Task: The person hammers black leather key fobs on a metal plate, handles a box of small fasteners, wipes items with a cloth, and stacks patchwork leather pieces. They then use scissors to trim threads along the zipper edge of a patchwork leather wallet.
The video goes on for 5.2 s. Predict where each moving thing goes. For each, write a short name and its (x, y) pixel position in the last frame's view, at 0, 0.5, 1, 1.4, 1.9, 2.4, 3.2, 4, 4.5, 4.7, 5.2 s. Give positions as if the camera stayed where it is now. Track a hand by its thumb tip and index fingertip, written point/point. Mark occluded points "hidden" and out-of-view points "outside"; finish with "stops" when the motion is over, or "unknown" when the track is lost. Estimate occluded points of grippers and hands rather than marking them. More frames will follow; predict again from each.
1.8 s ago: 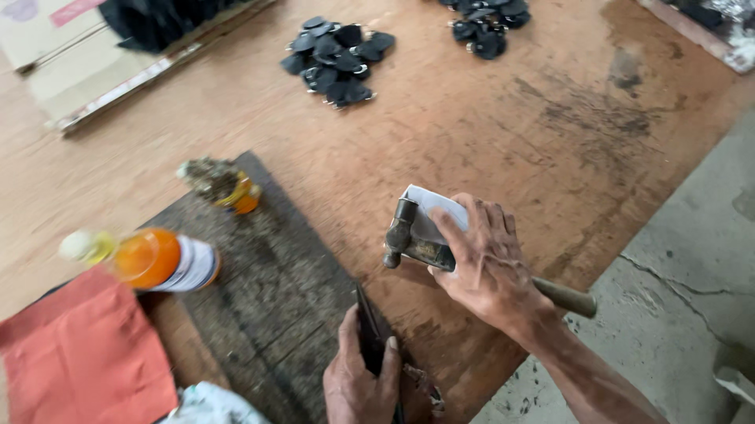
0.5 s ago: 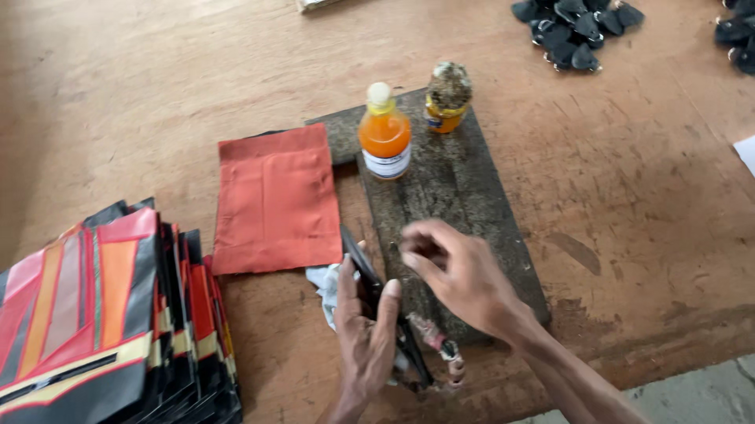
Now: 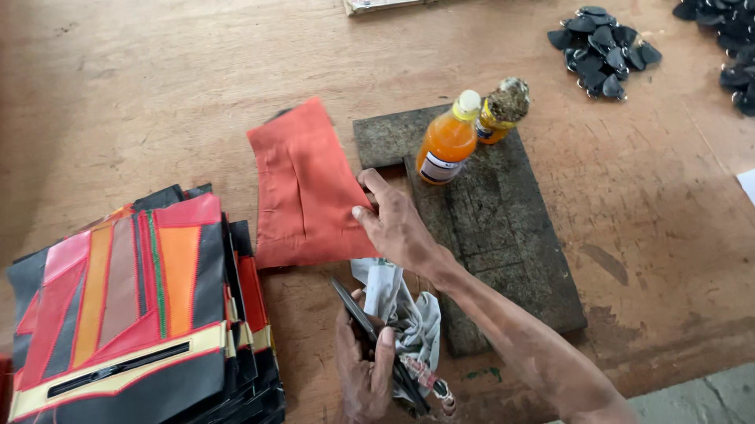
large scissors with wrapped handles: (387, 351) (394, 329) (393, 316) (389, 338) (364, 350) (413, 266) (256, 234) (345, 346) (366, 308) (367, 312) (400, 290)
red fabric-lined panel: (309, 188) (495, 204) (501, 264) stops
light gray rag: (403, 316) (403, 316) (403, 316) (403, 316) (403, 316) (419, 363) (427, 388) stops
stack of patchwork leather panels: (147, 324) (147, 324) (147, 324) (147, 324) (147, 324) (147, 324) (214, 300) (310, 258) (287, 256) (278, 254) (314, 218)
patchwork leather zipper panel: (124, 306) (124, 306) (124, 306) (124, 306) (124, 306) (124, 306) (199, 262) (338, 318) (313, 294) (311, 299) (339, 257)
left hand: (385, 331)/(356, 295) (396, 314)/(366, 282) (393, 297)/(364, 268) (385, 319)/(356, 279) (370, 331)/(313, 290) (317, 415)/(253, 377) (123, 352)/(172, 332) (281, 172)/(266, 159) (176, 124)/(188, 101) (277, 327)/(206, 304) (310, 308)/(242, 260)
right hand: (355, 208)/(350, 179) (583, 263)/(594, 224) (539, 279)/(553, 249) (420, 288)/(413, 253) (444, 299)/(434, 285) (412, 341)/(414, 307) (266, 263)/(280, 258) (344, 351)/(341, 331) (347, 327)/(355, 310) (349, 330)/(354, 311) (384, 305)/(397, 297)

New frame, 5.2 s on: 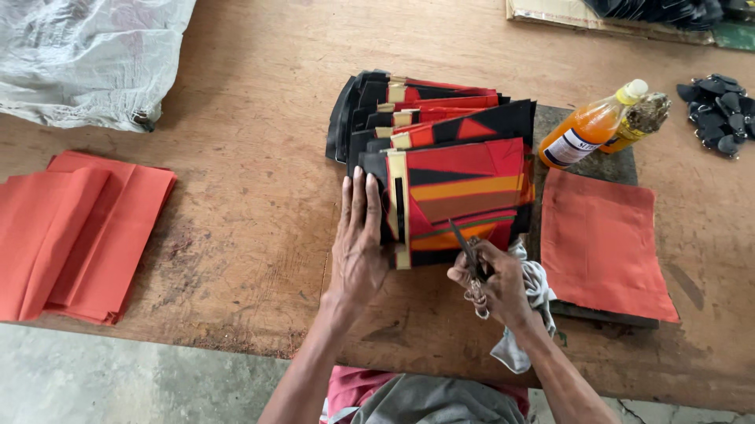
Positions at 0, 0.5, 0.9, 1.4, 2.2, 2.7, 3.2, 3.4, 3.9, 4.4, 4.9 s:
large scissors with wrapped handles: (472, 261) (487, 231) (485, 220) (475, 212) (432, 286) (459, 286) (475, 214) (471, 215) (470, 213) (474, 209) (468, 203)
left hand: (394, 245)/(368, 176) (393, 204)/(382, 196) (380, 206)/(377, 204) (390, 208)/(377, 203) (415, 275)/(427, 271) (428, 276)/(430, 252) (375, 213)/(376, 203) (383, 211)/(376, 200) (381, 207)/(377, 206) (379, 201)/(377, 192) (381, 195)/(378, 193)
right hand: (452, 269)/(467, 267) (478, 255)/(503, 242) (504, 230)/(514, 214) (494, 213)/(502, 204) (495, 284)/(479, 270) (461, 314)/(468, 291) (501, 217)/(503, 201) (498, 215)/(499, 201) (499, 213)/(496, 198) (504, 209)/(502, 196) (504, 198)/(501, 187)

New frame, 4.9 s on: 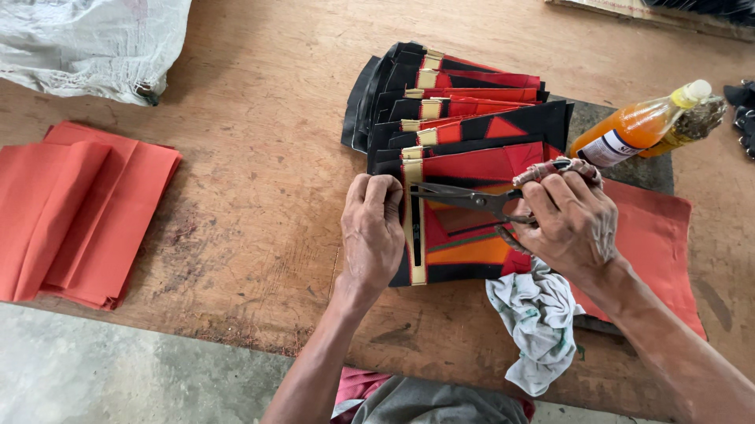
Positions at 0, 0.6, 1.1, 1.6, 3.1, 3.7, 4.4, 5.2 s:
large scissors with wrapped handles: (490, 203) (523, 195) (634, 217) (479, 236) (502, 317) (489, 316) (469, 321) (473, 318)
patchwork leather zipper panel: (460, 214) (460, 214) (499, 258) (467, 302) (449, 277) stops
left hand: (398, 189)/(395, 187) (385, 191)/(362, 160) (403, 279)/(391, 299) (409, 331)/(420, 288) (399, 323)/(405, 308) (392, 313)/(403, 301) (393, 297)/(389, 293) (386, 293)/(381, 291)
right hand: (529, 200)/(527, 189) (532, 214)/(547, 199) (604, 243)/(620, 232) (475, 250)/(489, 236) (536, 332)/(539, 301) (527, 337)/(521, 294) (505, 334)/(499, 306) (511, 334)/(504, 302)

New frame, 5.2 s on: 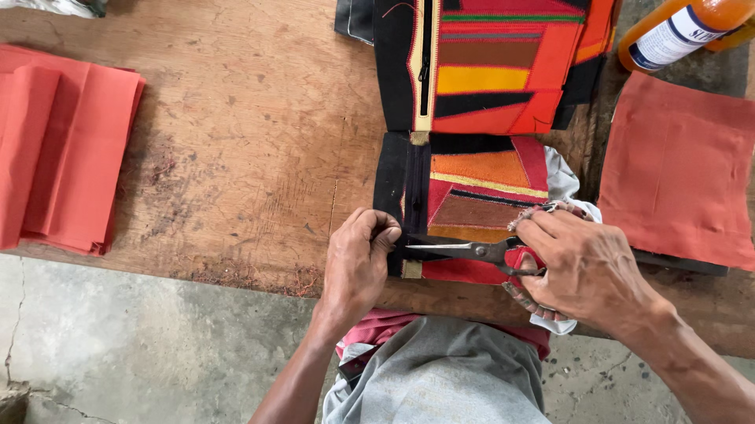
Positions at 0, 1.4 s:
left hand: (394, 228)/(389, 226) (397, 262)/(398, 255)
right hand: (529, 266)/(524, 233) (546, 268)/(535, 231)

